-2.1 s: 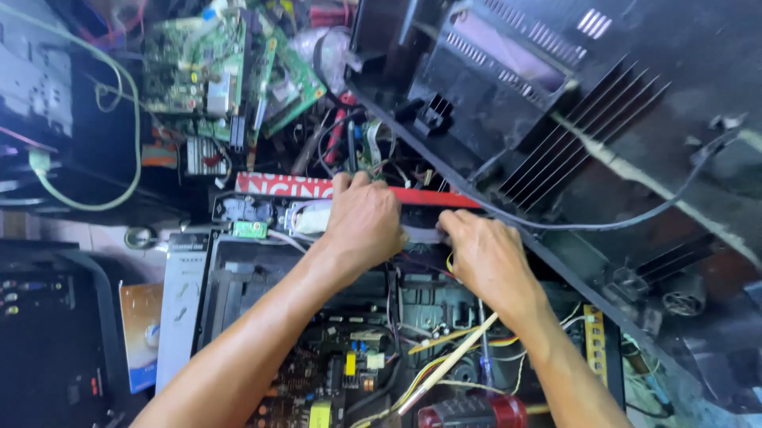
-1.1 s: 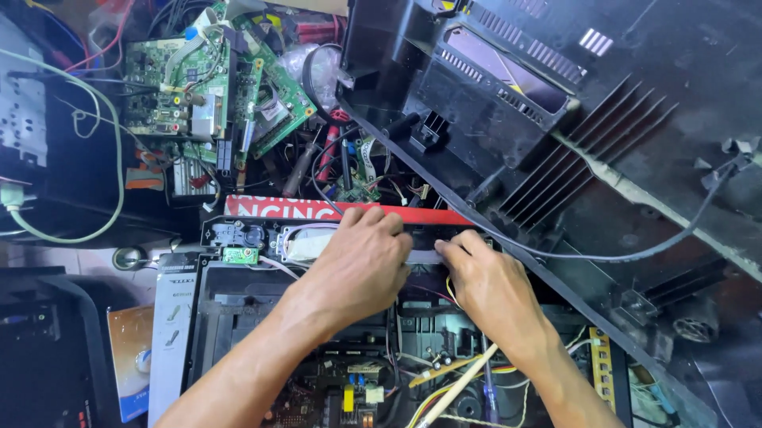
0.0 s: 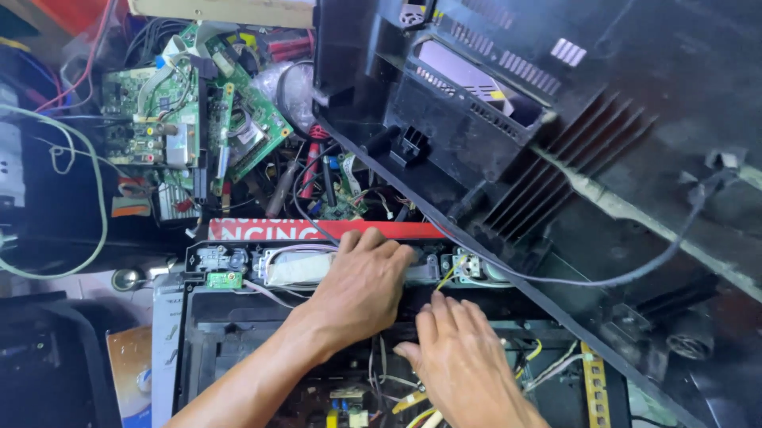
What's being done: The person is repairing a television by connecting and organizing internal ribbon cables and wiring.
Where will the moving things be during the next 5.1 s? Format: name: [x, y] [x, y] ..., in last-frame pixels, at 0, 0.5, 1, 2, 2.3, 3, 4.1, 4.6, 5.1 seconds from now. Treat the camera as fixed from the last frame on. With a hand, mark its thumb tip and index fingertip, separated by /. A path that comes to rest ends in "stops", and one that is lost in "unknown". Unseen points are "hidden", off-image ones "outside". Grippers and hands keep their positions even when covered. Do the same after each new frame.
gray flat ribbon cable: [423, 273] [425, 276] [423, 275] [410, 268] [408, 267] [396, 266] [407, 278] stops
left hand: [393, 279]/[401, 273] [394, 277]/[400, 280] [393, 279]/[395, 281] [406, 295]/[388, 279] [412, 291]/[388, 291] [379, 274]/[380, 273] [383, 271]/[390, 275] [380, 272]/[386, 272] [374, 266]/[383, 268]
right hand: [398, 350]/[426, 313] [396, 354]/[425, 310] [398, 354]/[426, 310] [398, 332]/[419, 285] [419, 305]/[416, 286] [424, 285]/[407, 260] [438, 279]/[423, 273] stops

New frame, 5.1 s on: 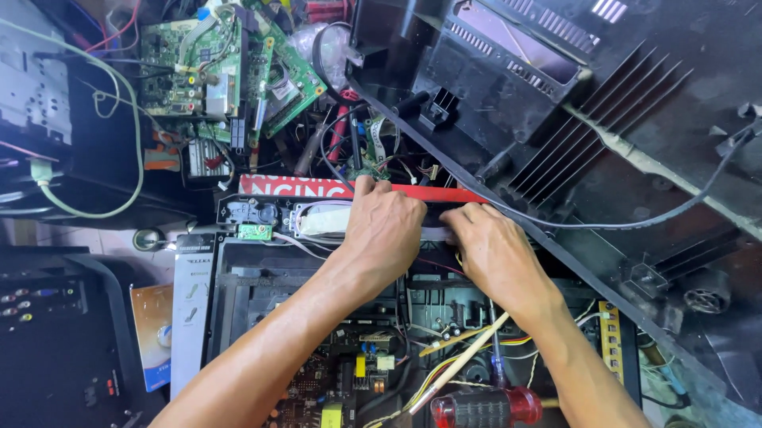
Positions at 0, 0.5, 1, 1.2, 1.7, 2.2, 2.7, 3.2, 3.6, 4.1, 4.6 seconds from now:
gray flat ribbon cable: [435, 234] [435, 234] [433, 227] [435, 224] [438, 217] [435, 207] [433, 200] [432, 200] [427, 192] [431, 199] [439, 220]
left hand: [402, 221]/[410, 224] [408, 224]/[411, 226] [405, 231]/[412, 219] [404, 231]/[411, 218] [403, 225]/[409, 216] [400, 226]/[408, 215] [405, 228]/[407, 212] [400, 226]/[406, 212] [397, 221]/[402, 210] [401, 223]/[404, 209] [415, 228]/[417, 221]
right hand: [463, 237]/[450, 231] [467, 234]/[453, 230] [463, 230]/[446, 220] [448, 228]/[449, 211] [436, 249]/[433, 244] [430, 245]/[437, 244] [419, 236]/[438, 242] [422, 235]/[436, 239] [421, 230]/[421, 245] [430, 218]/[416, 244] [464, 226]/[451, 203]

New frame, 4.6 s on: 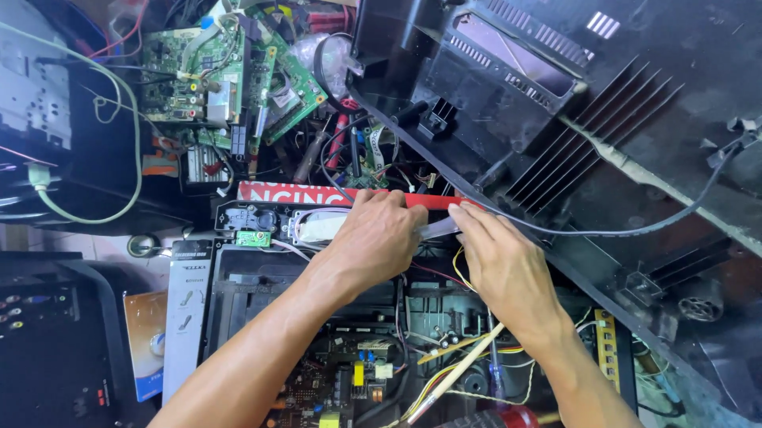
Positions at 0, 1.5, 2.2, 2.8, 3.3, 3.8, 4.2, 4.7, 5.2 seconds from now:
gray flat ribbon cable: [437, 228] [441, 207] [441, 222] [436, 201] [435, 203] [432, 192] [444, 200] [442, 196] [436, 204]
left hand: [413, 236]/[415, 229] [388, 228]/[413, 209] [402, 221]/[415, 205] [402, 218]/[409, 204] [393, 222]/[405, 209] [392, 198]/[397, 198] [403, 211]/[407, 203] [405, 214]/[410, 205] [399, 213]/[405, 208]
right hand: [462, 234]/[449, 211] [498, 216]/[466, 193] [467, 263]/[454, 249] [442, 277]/[433, 249] [432, 262]/[429, 244] [451, 255]/[432, 239] [428, 240]/[433, 239] [438, 245]/[427, 241] [441, 250]/[429, 244]

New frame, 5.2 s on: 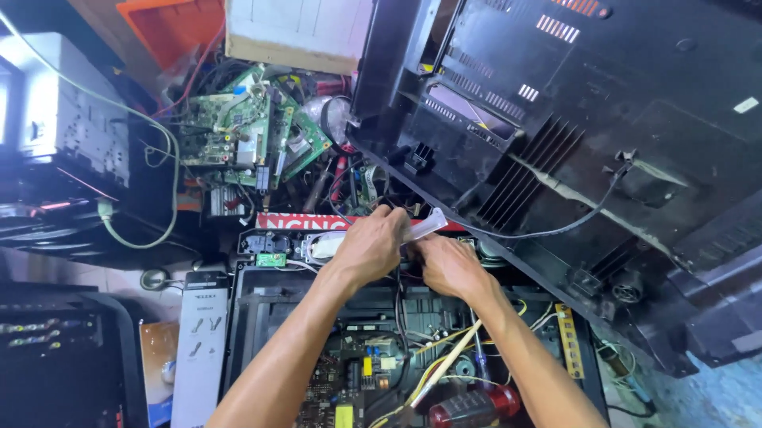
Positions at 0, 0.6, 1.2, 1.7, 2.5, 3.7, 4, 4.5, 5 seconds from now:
gray flat ribbon cable: [424, 227] [428, 233] [428, 231] [429, 225] [430, 227] [431, 239] [431, 241] [433, 251] [428, 260]
left hand: [395, 235]/[400, 232] [406, 237]/[410, 236] [406, 240]/[408, 236] [407, 235]/[408, 233] [411, 235]/[409, 232] [413, 247]/[411, 247] [403, 247]/[409, 248] [413, 257]/[415, 250] [412, 262]/[412, 255]
right hand: [430, 265]/[420, 263] [436, 252]/[438, 242] [427, 237]/[422, 232] [438, 236]/[429, 228] [437, 277]/[415, 253] [442, 242]/[441, 233] [444, 244]/[448, 215] [450, 238]/[440, 231] [441, 264]/[441, 252]

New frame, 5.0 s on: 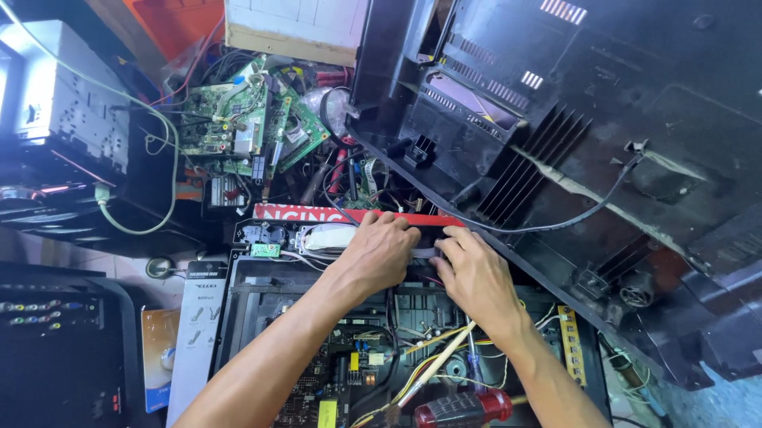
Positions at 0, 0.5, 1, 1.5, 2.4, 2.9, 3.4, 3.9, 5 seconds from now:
left hand: [408, 255]/[408, 249] [399, 248]/[399, 238] [396, 249]/[401, 243] [400, 261]/[404, 243] [397, 254]/[405, 243] [389, 255]/[399, 243] [393, 256]/[401, 244] [395, 232]/[391, 230] [404, 242]/[409, 222]
right hand: [436, 258]/[437, 246] [439, 253]/[432, 247] [440, 249]/[430, 243] [442, 280]/[443, 277] [439, 263]/[435, 241] [440, 254]/[431, 244] [446, 249]/[443, 253] [440, 255]/[437, 254] [445, 249]/[435, 237]

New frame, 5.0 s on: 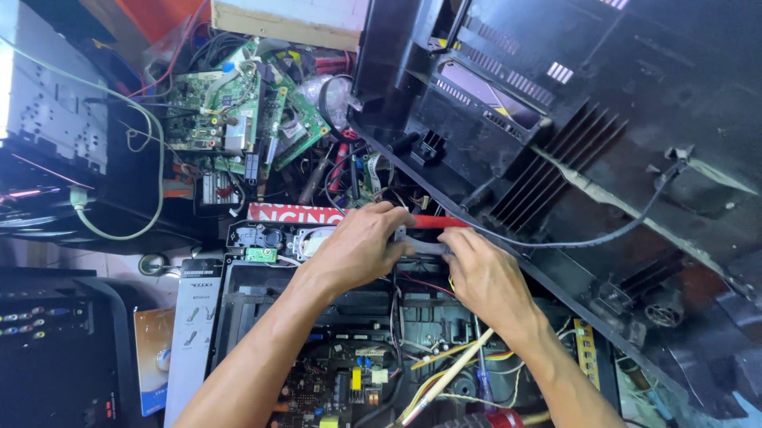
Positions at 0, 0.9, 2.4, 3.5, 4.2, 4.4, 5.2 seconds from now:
left hand: [405, 248]/[411, 227] [405, 258]/[403, 249] [402, 257]/[403, 247] [397, 261]/[396, 245] [389, 260]/[393, 240] [388, 257]/[392, 238] [389, 247]/[391, 240]
right hand: [449, 255]/[438, 242] [447, 257]/[439, 254] stops

